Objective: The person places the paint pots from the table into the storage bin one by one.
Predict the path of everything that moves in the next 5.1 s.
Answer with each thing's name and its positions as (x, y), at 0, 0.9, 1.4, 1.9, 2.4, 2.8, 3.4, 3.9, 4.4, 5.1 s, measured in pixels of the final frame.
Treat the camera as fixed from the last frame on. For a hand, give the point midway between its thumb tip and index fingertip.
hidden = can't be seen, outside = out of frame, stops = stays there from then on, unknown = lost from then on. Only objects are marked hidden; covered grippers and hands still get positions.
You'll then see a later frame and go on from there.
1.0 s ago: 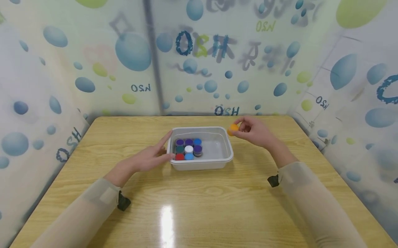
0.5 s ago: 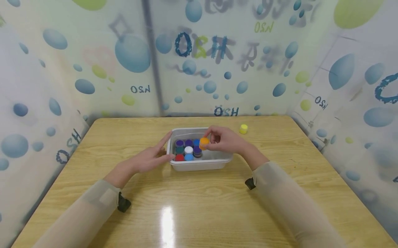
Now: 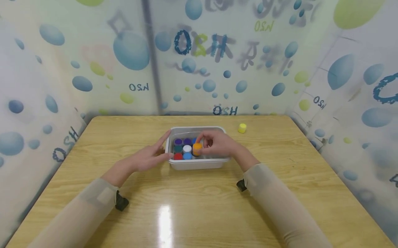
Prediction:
orange paint pot: (197, 149) (197, 156) stops
right hand: (193, 148) (194, 156) (193, 156) (193, 156) (193, 148) (208, 137) (238, 137) (244, 131) (239, 125) (240, 130)

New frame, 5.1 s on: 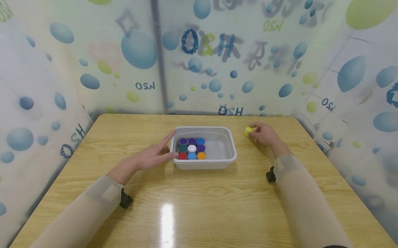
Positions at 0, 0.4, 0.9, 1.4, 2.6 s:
yellow paint pot: (248, 132) (250, 134) (241, 126) (218, 130) (211, 143)
right hand: (245, 131) (247, 133) (238, 126) (216, 131) (206, 142)

